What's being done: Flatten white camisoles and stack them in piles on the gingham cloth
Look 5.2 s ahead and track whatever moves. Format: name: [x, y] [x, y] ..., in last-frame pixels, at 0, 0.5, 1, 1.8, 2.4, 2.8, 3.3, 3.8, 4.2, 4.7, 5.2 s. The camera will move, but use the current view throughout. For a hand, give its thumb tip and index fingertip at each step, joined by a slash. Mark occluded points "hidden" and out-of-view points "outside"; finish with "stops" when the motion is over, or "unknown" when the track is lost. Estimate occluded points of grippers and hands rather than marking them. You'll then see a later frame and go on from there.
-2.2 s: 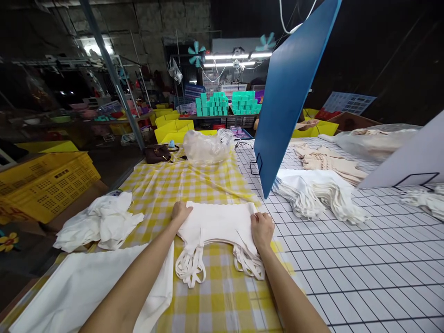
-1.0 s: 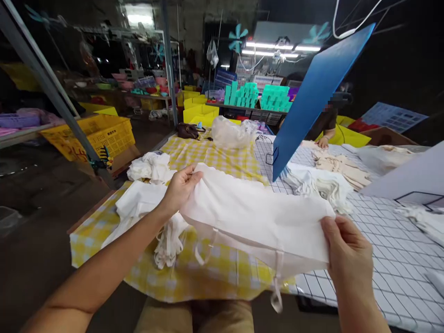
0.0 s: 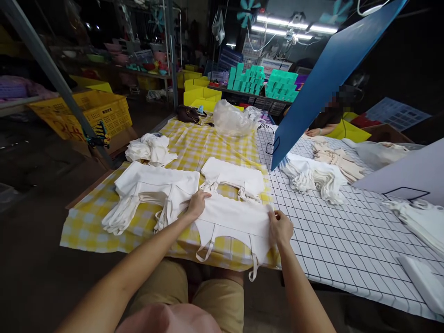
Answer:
left hand: [201, 199]/[211, 194] [207, 238]/[214, 234] [209, 265]/[206, 258] [207, 246]/[209, 251] [212, 206]/[214, 208] [216, 197]/[217, 200] [215, 200]/[214, 208] [203, 228]/[202, 235] [204, 240]/[204, 247] [200, 253]/[199, 257] [208, 197]/[206, 193]
right hand: [270, 212]/[269, 215] [269, 256]/[269, 255] [254, 255]/[257, 252] [257, 251]/[256, 252] [262, 231]/[260, 232] [258, 217]/[256, 219] [258, 218]/[260, 217] [265, 239]/[263, 236] [267, 245]/[264, 243] [265, 253]/[261, 253] [264, 215]/[269, 218]

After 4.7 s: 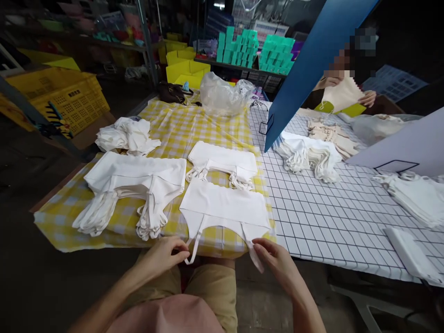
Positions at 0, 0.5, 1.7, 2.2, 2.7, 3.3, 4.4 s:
white camisole: [225, 207] [225, 207] [231, 199] [228, 203] [227, 226] [247, 201] [203, 121]
left hand: [188, 247]/[188, 251] [197, 186]/[194, 182] [203, 172]/[197, 180] [186, 199]/[196, 198] [179, 238]/[193, 236] [183, 169]/[185, 174] [138, 82]/[144, 99]
right hand: [257, 241]/[254, 239] [257, 200]/[262, 202] [272, 187]/[273, 189] [282, 218]/[281, 217] [270, 246]/[265, 241] [320, 193]/[319, 187] [288, 87]/[286, 108]

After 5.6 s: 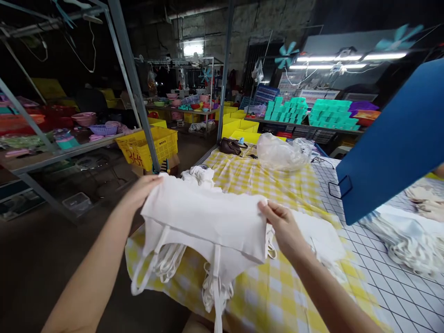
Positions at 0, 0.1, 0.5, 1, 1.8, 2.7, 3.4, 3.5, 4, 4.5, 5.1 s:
white camisole: [203, 220] [208, 222] stops
white camisole: [311, 232] [311, 232] [311, 232] [311, 232] [311, 232] [291, 222] [296, 221] [302, 219] [390, 268] [321, 315] [314, 312]
left hand: [167, 181]/[168, 184] [176, 190]/[177, 195] [184, 196]/[183, 199] [186, 197]/[183, 195] [227, 203]/[228, 203] [260, 198]/[259, 196] [266, 195]/[265, 195] [268, 192]/[267, 193] [290, 197]/[277, 194] [260, 256]/[263, 249] outside
right hand: [258, 203]/[262, 219] [249, 209]/[253, 223] [248, 217]/[246, 225] [246, 216]/[248, 218] [318, 229]/[318, 226] [330, 230]/[327, 231] [333, 225]/[332, 233] [341, 224]/[340, 233] outside [394, 331]/[393, 331] outside

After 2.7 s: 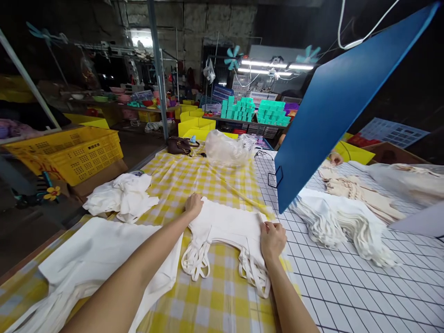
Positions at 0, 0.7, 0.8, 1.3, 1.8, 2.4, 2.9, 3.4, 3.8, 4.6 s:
white camisole: [228, 225] [229, 224] [231, 223] [262, 327] outside outside outside outside outside outside
left hand: [202, 202]/[202, 199] [206, 197]/[204, 199] [205, 195]/[204, 197] [176, 216]/[173, 210] [181, 286]/[187, 274] outside outside outside [206, 297]/[205, 310] [210, 282]/[209, 292]
right hand: [265, 223]/[264, 224] [265, 218]/[265, 226] [270, 217]/[270, 226] [390, 298]/[362, 275] outside/[308, 328] outside outside outside outside [271, 321]/[273, 326]

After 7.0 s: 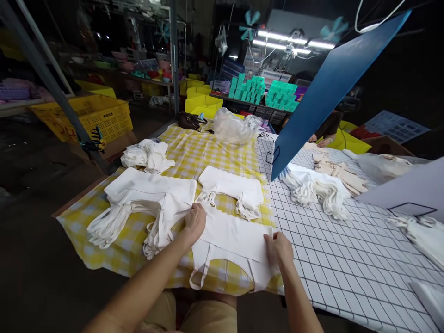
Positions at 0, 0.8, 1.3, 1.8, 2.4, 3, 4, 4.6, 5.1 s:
white camisole: [234, 239] [256, 197] [232, 254] [231, 255] [240, 253] [239, 230] [218, 177] [118, 178] [154, 189]
right hand: [266, 234]/[272, 239] [306, 204]/[304, 206] [280, 281]/[270, 275] [281, 286]/[271, 279] [305, 246]/[300, 248] [293, 226]/[289, 229] [292, 162]/[290, 173] [194, 157]/[199, 173] [195, 182]/[197, 189]

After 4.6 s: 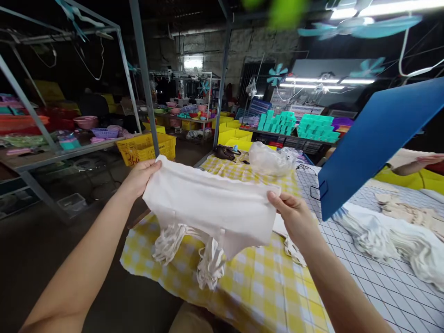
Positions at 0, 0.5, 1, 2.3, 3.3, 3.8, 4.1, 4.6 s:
white camisole: [208, 205] [205, 216] stops
white camisole: [282, 225] [282, 225] [282, 225] [282, 225] [273, 219] [272, 219] [274, 220] [289, 215]
left hand: [167, 163]/[169, 167] [184, 194]/[180, 199] [185, 195]/[182, 195] [194, 215]/[195, 212] [248, 201]/[247, 201] [249, 199]/[247, 201] [250, 198]/[249, 198] [262, 188]/[262, 189]
right hand: [268, 194]/[267, 207] [240, 212]/[242, 221] [238, 215]/[238, 217] [226, 232]/[224, 223] [309, 227]/[307, 223] [308, 226]/[305, 224] [309, 225]/[307, 226] [327, 220]/[323, 222]

